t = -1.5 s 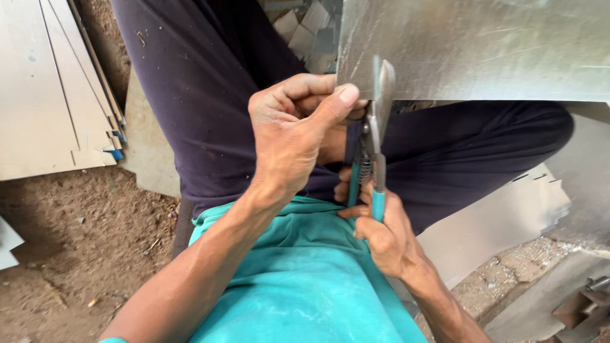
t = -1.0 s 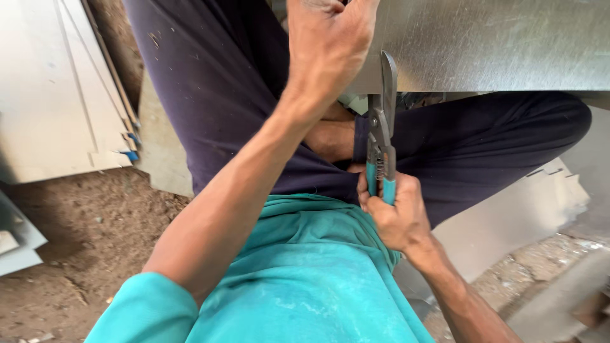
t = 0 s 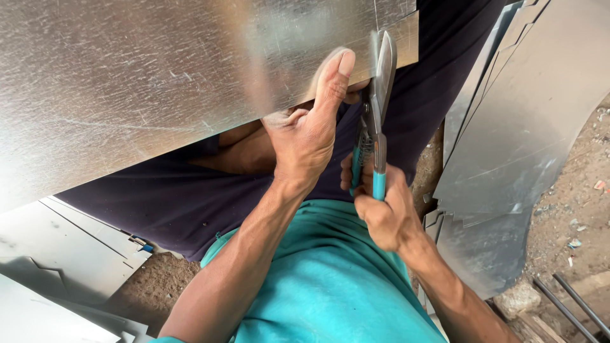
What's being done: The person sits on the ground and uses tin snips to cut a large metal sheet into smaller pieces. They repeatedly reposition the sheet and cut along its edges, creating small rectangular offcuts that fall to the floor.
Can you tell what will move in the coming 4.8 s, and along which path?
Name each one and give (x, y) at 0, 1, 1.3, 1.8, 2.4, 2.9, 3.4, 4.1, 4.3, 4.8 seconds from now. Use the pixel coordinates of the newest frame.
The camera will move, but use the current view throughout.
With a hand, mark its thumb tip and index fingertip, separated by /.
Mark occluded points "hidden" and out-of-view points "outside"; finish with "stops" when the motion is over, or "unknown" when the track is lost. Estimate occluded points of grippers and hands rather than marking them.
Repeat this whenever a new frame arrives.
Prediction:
tin snips with teal handles: (375, 122) (373, 149) (290, 155) (231, 143) (273, 145) (354, 132) (358, 121) (361, 141) (324, 149) (237, 146)
large scratched metal sheet: (181, 71) (109, 58) (81, 52) outside (82, 63) (126, 73) (134, 85) (124, 80) (174, 41) (52, 114)
right hand: (366, 202)/(348, 177) (376, 208)/(364, 201) (325, 231)/(300, 201) (270, 225)/(244, 184) (316, 204)/(296, 192) (343, 215)/(325, 171) (343, 182)/(335, 173) (366, 192)/(361, 189) (341, 210)/(329, 198) (267, 227)/(249, 187)

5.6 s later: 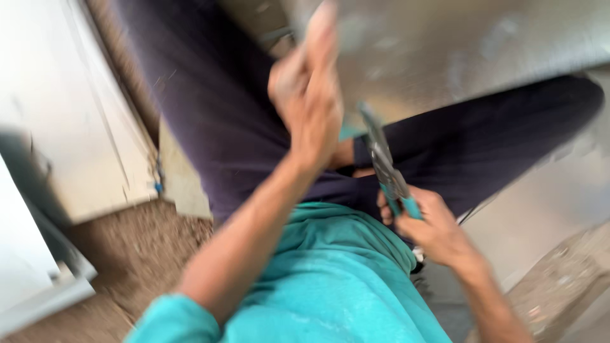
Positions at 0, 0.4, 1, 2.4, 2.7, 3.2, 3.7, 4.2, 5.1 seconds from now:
tin snips with teal handles: (383, 164) (461, 174) (461, 161) (378, 170) (377, 167) (412, 184) (379, 144) (384, 123) (450, 175)
large scratched metal sheet: (453, 46) (517, 38) (520, 40) outside outside outside hidden hidden hidden
large scratched metal sheet: hidden hidden hidden outside outside outside outside outside (397, 26)
left hand: (329, 24)/(332, 67) (484, 110)/(474, 100) (475, 115)/(471, 102) (152, 105)/(149, 87) outside (309, 27)/(303, 25) (328, 77)/(332, 73) (329, 71)/(334, 69) (479, 114)/(471, 106)
right hand: (398, 218)/(378, 200) (428, 231)/(418, 191) (434, 219)/(422, 198) (381, 216)/(373, 209) (380, 212)/(373, 206) (404, 232)/(394, 223) (383, 229)/(354, 186) (390, 196)/(371, 180) (413, 236)/(407, 194)

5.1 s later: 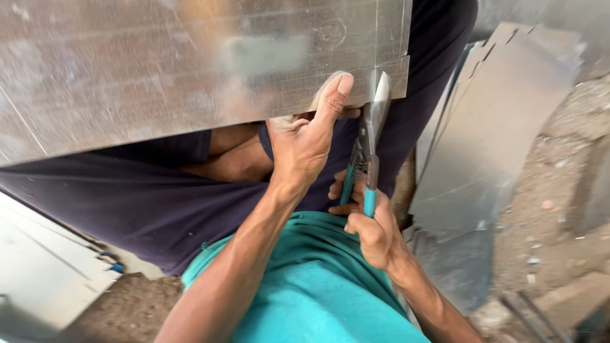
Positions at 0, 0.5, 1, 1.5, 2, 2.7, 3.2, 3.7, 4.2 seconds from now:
tin snips with teal handles: (366, 148) (375, 142) (388, 173) (359, 170) (288, 165) (292, 144) (341, 174) (382, 149) (383, 142)
large scratched metal sheet: (195, 62) (218, 73) (156, 83) (143, 143) (222, 67) (232, 57) (239, 72) (220, 74) (201, 77)
left hand: (345, 89)/(341, 80) (353, 94)/(349, 82) (359, 93)/(356, 77) (66, 135)/(100, 138) (188, 126)/(196, 116) (207, 127)/(208, 119) (216, 98)/(235, 117) (361, 104)/(357, 91) (357, 96)/(352, 81)
right hand: (354, 224)/(338, 182) (358, 206)/(346, 191) (379, 210)/(377, 206) (365, 224)/(355, 219) (309, 241)/(287, 202) (312, 209)/(297, 202) (364, 227)/(342, 200) (371, 217)/(355, 178) (378, 197)/(370, 189)

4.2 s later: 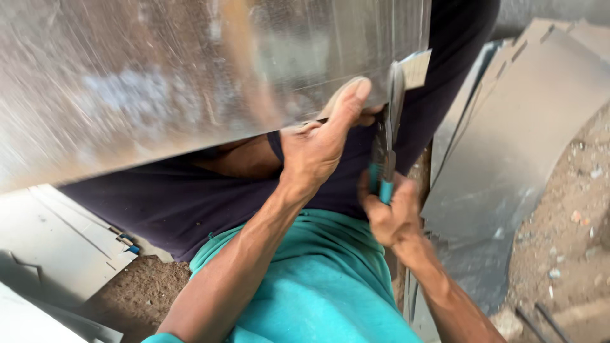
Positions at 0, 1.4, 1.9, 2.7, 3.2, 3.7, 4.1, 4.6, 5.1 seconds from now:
tin snips with teal handles: (386, 138) (254, 158) (263, 139) (341, 136) (347, 128) (368, 143) (340, 145) (242, 148) (251, 140)
large scratched metal sheet: (195, 69) outside outside (133, 83) (142, 84) (65, 96) (133, 80) (37, 137) (112, 107)
left hand: (356, 90)/(353, 75) (146, 151)/(158, 139) (138, 133)/(147, 131) (299, 85)/(300, 70) (304, 87)/(304, 71) (305, 82)/(309, 70) outside/(19, 169) (147, 140)/(150, 131) (123, 78)/(146, 102)
right hand: (379, 194)/(371, 186) (283, 234)/(258, 193) (291, 202)/(278, 201) (335, 213)/(318, 175) (338, 192)/(328, 183) (359, 193)/(355, 186) (348, 207)/(338, 202) (270, 224)/(251, 188) (280, 202)/(267, 202)

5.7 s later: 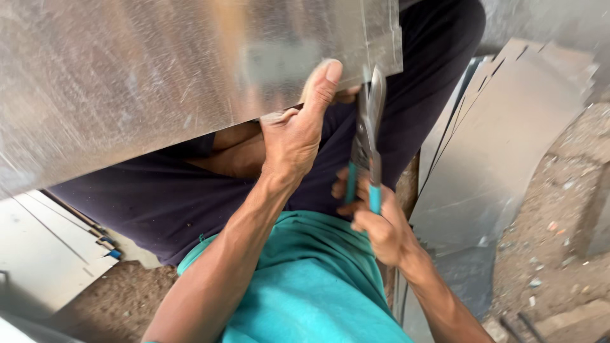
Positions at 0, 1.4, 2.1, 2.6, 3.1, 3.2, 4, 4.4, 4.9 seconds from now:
tin snips with teal handles: (366, 148) (353, 152) (332, 167) (328, 173) (343, 174) (348, 181) (284, 159) (293, 145) (304, 153)
large scratched metal sheet: (186, 67) outside outside outside outside outside hidden hidden hidden
large dull grey metal sheet: hidden outside outside outside outside outside outside outside (285, 5)
left hand: (330, 78)/(328, 63) (247, 135)/(228, 112) (170, 53)/outside unknown
right hand: (361, 219)/(343, 179) (352, 202)/(340, 194) (341, 209)/(332, 202) (337, 218)/(326, 215) (357, 217)/(350, 215) (365, 219)/(358, 217) (307, 235)/(286, 199) (313, 210)/(296, 195) (331, 208)/(321, 205)

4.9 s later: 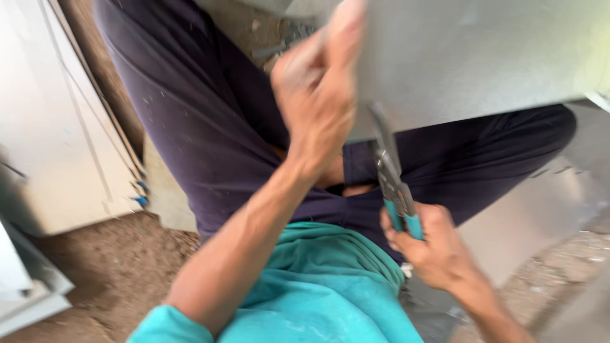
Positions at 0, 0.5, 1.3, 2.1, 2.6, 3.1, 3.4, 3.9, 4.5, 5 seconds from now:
tin snips with teal handles: (393, 176) (425, 180) (443, 177) (376, 192) (340, 165) (343, 157) (338, 157) (443, 211) (442, 188) (436, 199)
large dull grey metal sheet: (477, 55) (301, 65) (295, 59) (436, 60) (416, 63) (413, 65) (406, 65) (315, 66) (311, 78) (300, 52)
left hand: (351, 23)/(351, 74) (437, 123)/(432, 116) (443, 98)/(432, 98) (295, 122)/(303, 124) (300, 122)/(300, 121) (305, 117)/(304, 119) (292, 81)/(289, 97) (428, 134)/(426, 135) (455, 147)/(447, 134) (478, 122)/(446, 101)
right hand: (402, 234)/(390, 228) (404, 244)/(393, 204) (437, 209)/(435, 203) (382, 256)/(364, 230) (337, 244)/(319, 200) (343, 233)/(326, 205) (335, 220)/(328, 217) (413, 267)/(402, 224) (419, 244)/(406, 223) (431, 236)/(427, 230)

